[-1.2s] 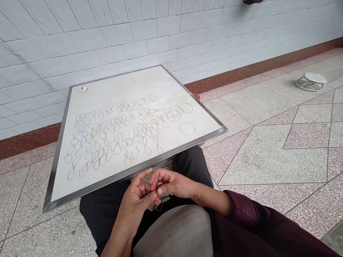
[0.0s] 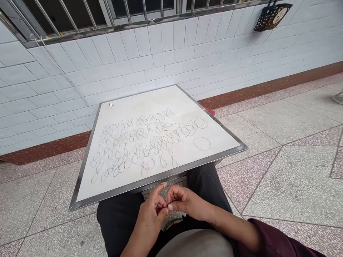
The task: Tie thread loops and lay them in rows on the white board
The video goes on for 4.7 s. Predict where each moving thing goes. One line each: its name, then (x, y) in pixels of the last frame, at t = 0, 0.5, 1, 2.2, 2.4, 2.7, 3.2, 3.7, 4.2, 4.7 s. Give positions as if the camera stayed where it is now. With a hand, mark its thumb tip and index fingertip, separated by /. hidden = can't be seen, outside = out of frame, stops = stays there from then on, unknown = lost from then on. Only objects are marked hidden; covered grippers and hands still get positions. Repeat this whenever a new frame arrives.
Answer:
thin figure-eight thread loop: (167, 206) (166, 205) (164, 201) (158, 194) (156, 192) (158, 191) (157, 190) (157, 192) stops
left hand: (169, 207)/(167, 184) (167, 209)/(164, 183) (166, 204)/(161, 181) (163, 196)/(152, 178) (161, 195)/(151, 177) (162, 193)/(153, 178) (161, 193)/(151, 177) (160, 192)/(151, 180) (163, 197)/(154, 179) (164, 197)/(155, 179)
right hand: (167, 209)/(171, 205) (164, 206)/(169, 205) (168, 201)/(167, 201) (156, 194)/(160, 194) (155, 193)/(160, 193) (158, 191)/(160, 192) (158, 192)/(160, 192) (154, 190)/(155, 189) (157, 193)/(158, 191) (160, 191)/(159, 191)

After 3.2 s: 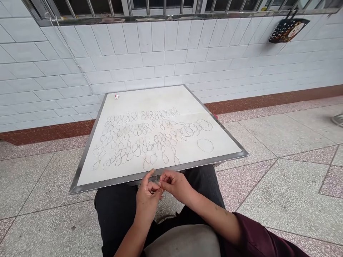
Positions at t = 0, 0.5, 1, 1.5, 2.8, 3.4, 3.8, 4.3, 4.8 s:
left hand: (164, 186)/(154, 170) (162, 185)/(153, 172) (165, 189)/(156, 172) (166, 190)/(157, 172) (168, 186)/(161, 173) (161, 183)/(159, 174) (164, 184)/(161, 176) (165, 185)/(159, 173) (164, 187)/(157, 172)
right hand: (159, 185)/(162, 185) (158, 182)/(157, 182) (159, 185)/(160, 184) (163, 183)/(161, 183) (164, 181)/(164, 180) (163, 178)/(165, 178) (162, 181)/(164, 181) (162, 184)/(163, 183) (161, 187)/(159, 183)

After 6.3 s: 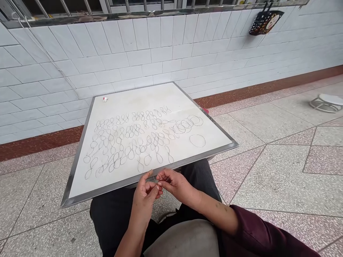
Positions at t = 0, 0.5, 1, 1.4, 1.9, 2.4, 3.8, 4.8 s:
thin figure-eight thread loop: (158, 183) (156, 183) (155, 180) (156, 177) (161, 173) (162, 174) (164, 167) (166, 163)
left hand: (160, 182)/(152, 172) (157, 178)/(153, 171) (156, 176)/(157, 172) (157, 174)/(156, 169) (160, 176)/(153, 164) (162, 176)/(156, 164) (163, 169)/(153, 158) (164, 167)/(157, 160)
right hand: (158, 184)/(157, 181) (157, 184)/(157, 183) (156, 181)/(158, 179) (157, 176)/(158, 176) (162, 171)/(163, 170) (163, 172)/(164, 172) (164, 164)/(167, 165) (167, 159)/(167, 161)

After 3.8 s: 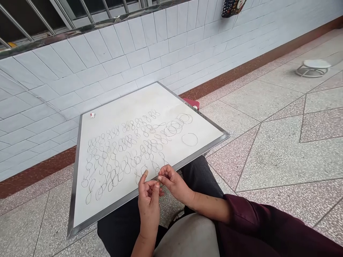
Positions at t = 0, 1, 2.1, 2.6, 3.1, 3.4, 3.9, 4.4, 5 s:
thin figure-eight thread loop: (159, 179) (159, 176) (169, 157) (170, 154) (171, 155) (171, 156) (170, 156) (168, 157) (166, 157)
left hand: (157, 183)/(147, 172) (158, 181)/(151, 173) (170, 169)/(173, 160) (176, 178)/(186, 171) (169, 173)/(175, 165) (165, 171)/(170, 165) (162, 163)/(165, 156) (166, 154)/(157, 148) (164, 154)/(159, 149)
right hand: (158, 177)/(161, 176) (159, 173)/(160, 173) (167, 154)/(165, 152) (167, 152)/(165, 147) (168, 149)/(164, 148) (171, 155)/(172, 153) (172, 157)/(172, 158) (170, 158)/(169, 158) (168, 159)/(167, 162)

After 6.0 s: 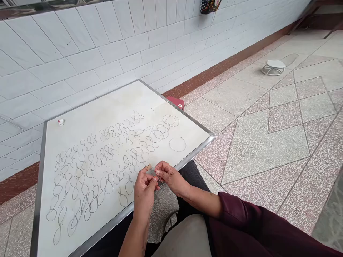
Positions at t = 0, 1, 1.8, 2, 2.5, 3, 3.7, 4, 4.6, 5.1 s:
thin figure-eight thread loop: (156, 176) (153, 179) (156, 174) (157, 175) (158, 167) (158, 162) stops
left hand: (158, 175)/(152, 166) (152, 175)/(141, 167) (155, 173)/(146, 165) (156, 174)/(146, 166) (158, 166)/(149, 161) (155, 162)/(148, 157) (142, 178)/(140, 174) (143, 179)/(140, 174) (135, 184)/(133, 178) (141, 195)/(140, 189)
right hand: (156, 171)/(158, 173) (155, 180)/(155, 181) (157, 176)/(159, 177) (158, 178)/(160, 178) (162, 169)/(161, 171) (160, 164)/(160, 165) (161, 163)/(160, 165) (160, 165)/(160, 164) (183, 142)/(182, 143) (181, 137)/(181, 138)

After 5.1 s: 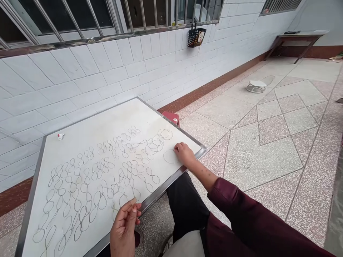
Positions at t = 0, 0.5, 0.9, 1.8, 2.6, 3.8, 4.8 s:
thin round thread loop: (171, 156) (165, 175) (145, 224) outside outside (145, 247) (144, 249)
left hand: (134, 206)/(134, 201) (136, 210)/(137, 204) (132, 232)/(135, 221) outside/(142, 245) outside/(137, 230) (134, 252)/(127, 223) (135, 251)/(119, 221)
right hand: (175, 150)/(175, 150) (167, 166)/(166, 166) (150, 204)/(148, 205) (139, 243)/(140, 240) (140, 254)/(138, 247) (142, 220)/(142, 218) (156, 256)/(129, 232)

